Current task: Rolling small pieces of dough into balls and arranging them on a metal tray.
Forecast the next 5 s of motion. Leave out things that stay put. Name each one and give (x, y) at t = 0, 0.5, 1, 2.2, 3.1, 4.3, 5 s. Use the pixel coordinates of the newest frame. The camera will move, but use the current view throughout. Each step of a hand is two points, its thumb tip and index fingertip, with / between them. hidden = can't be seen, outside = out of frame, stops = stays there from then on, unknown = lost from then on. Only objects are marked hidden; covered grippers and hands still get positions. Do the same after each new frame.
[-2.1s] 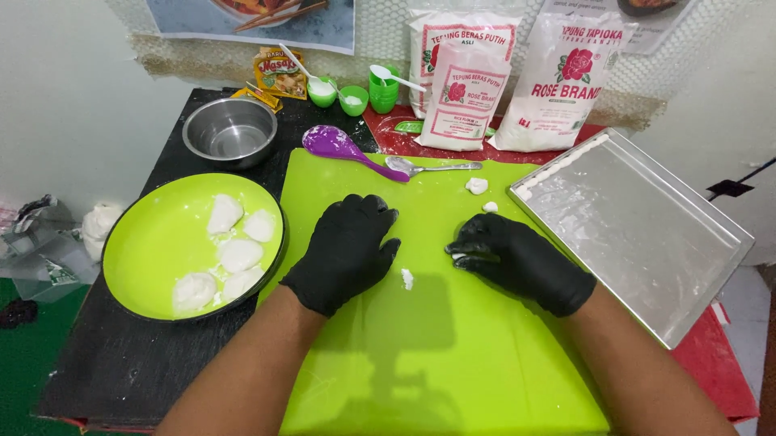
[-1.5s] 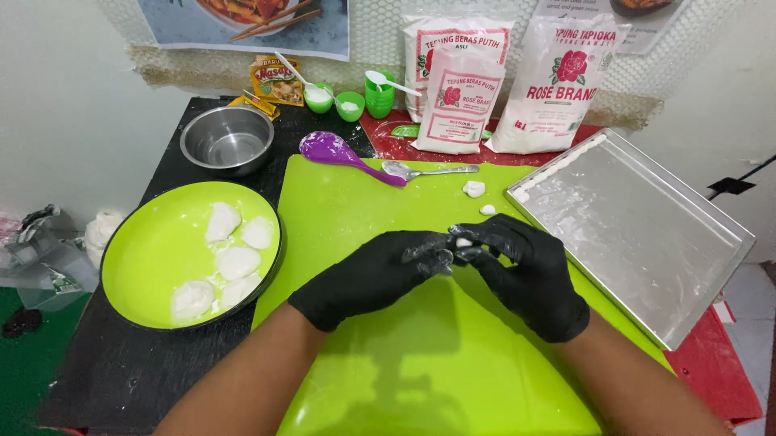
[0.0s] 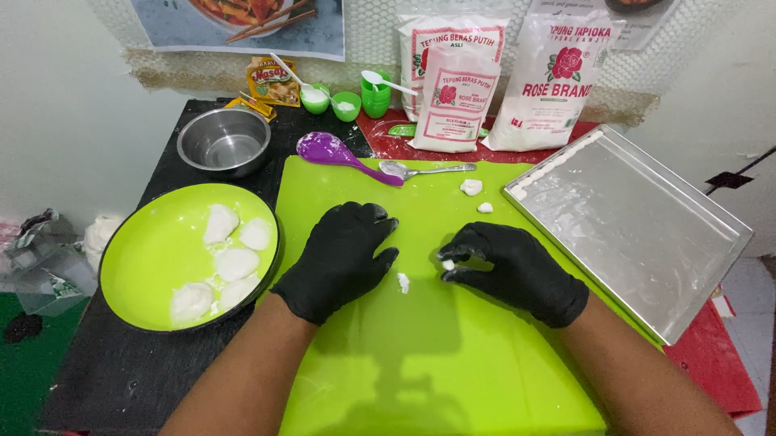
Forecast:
small white dough piece: (449, 264) (445, 262) (442, 255) (444, 260) (448, 255) (471, 290) (458, 275)
right hand: (441, 274)/(445, 260) (447, 266)/(435, 247) (457, 248)/(441, 238) (443, 271)/(442, 257) (448, 259)/(444, 252) (467, 297)/(468, 289) (452, 271)/(443, 268)

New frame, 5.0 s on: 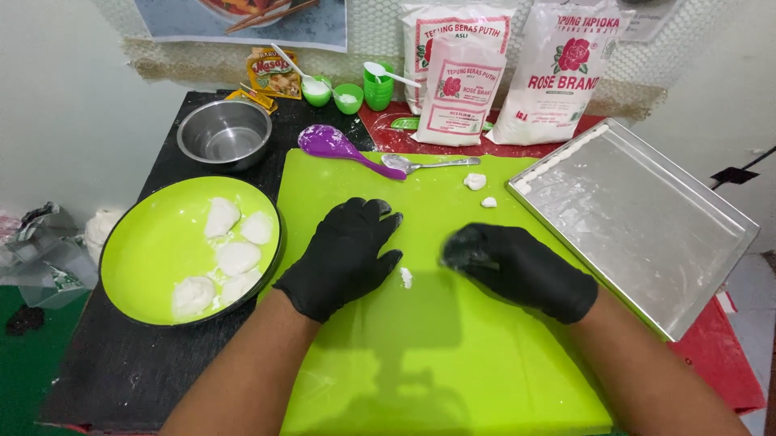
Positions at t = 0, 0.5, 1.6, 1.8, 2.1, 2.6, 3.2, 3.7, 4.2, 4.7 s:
small white dough piece: (461, 270) (452, 260) (450, 250) (445, 258) (447, 262) (447, 278) (460, 260) (460, 246) stops
right hand: (454, 266)/(446, 263) (447, 271)/(448, 256) (452, 257)/(447, 244) (449, 263)/(445, 252) (448, 265)/(445, 256) (439, 283)/(439, 276) (453, 266)/(451, 258) (465, 247)/(461, 240) (456, 251)/(454, 244) (463, 253)/(461, 242)

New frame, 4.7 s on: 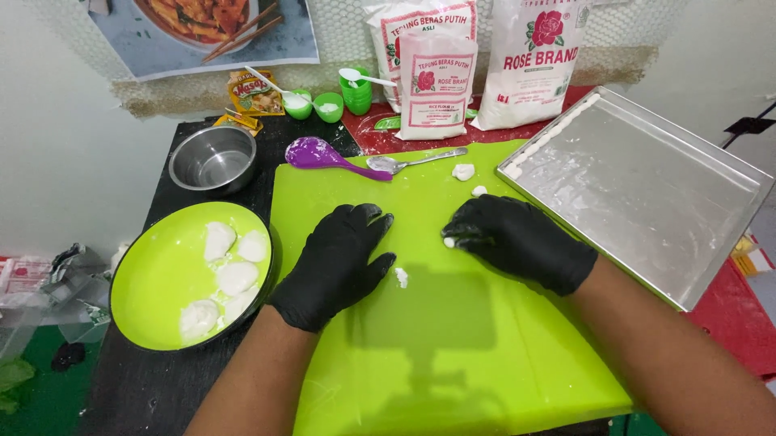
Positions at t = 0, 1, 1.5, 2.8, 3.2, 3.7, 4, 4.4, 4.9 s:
small white dough piece: (450, 242) (438, 255) hidden hidden (468, 278) (419, 243) (445, 270) (456, 277) (423, 237)
right hand: (453, 246)/(450, 236) (457, 320)/(436, 246) (422, 291)/(402, 223) (459, 333)/(431, 258) (492, 362)/(461, 283) (399, 262)/(386, 196) (467, 340)/(445, 267) (481, 360)/(458, 278) (411, 267)/(398, 202)

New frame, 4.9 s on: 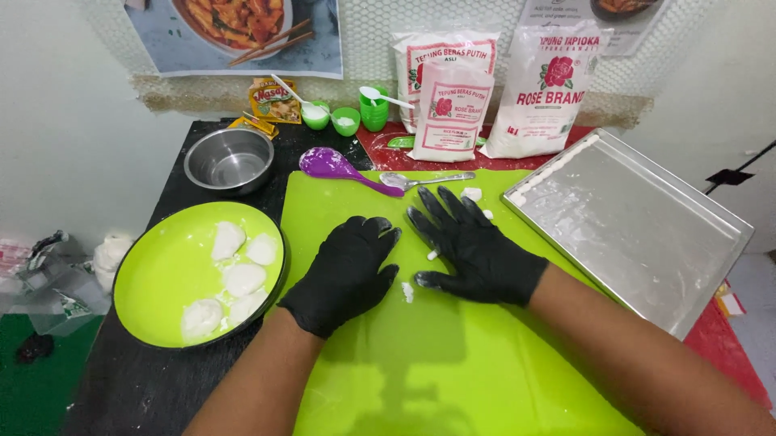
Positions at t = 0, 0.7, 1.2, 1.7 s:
small white dough piece: (433, 254) (461, 291) (468, 290) (474, 289)
right hand: (419, 282)/(410, 218) (478, 362)/(460, 282) (431, 306)/(418, 244) (494, 295)/(474, 277)

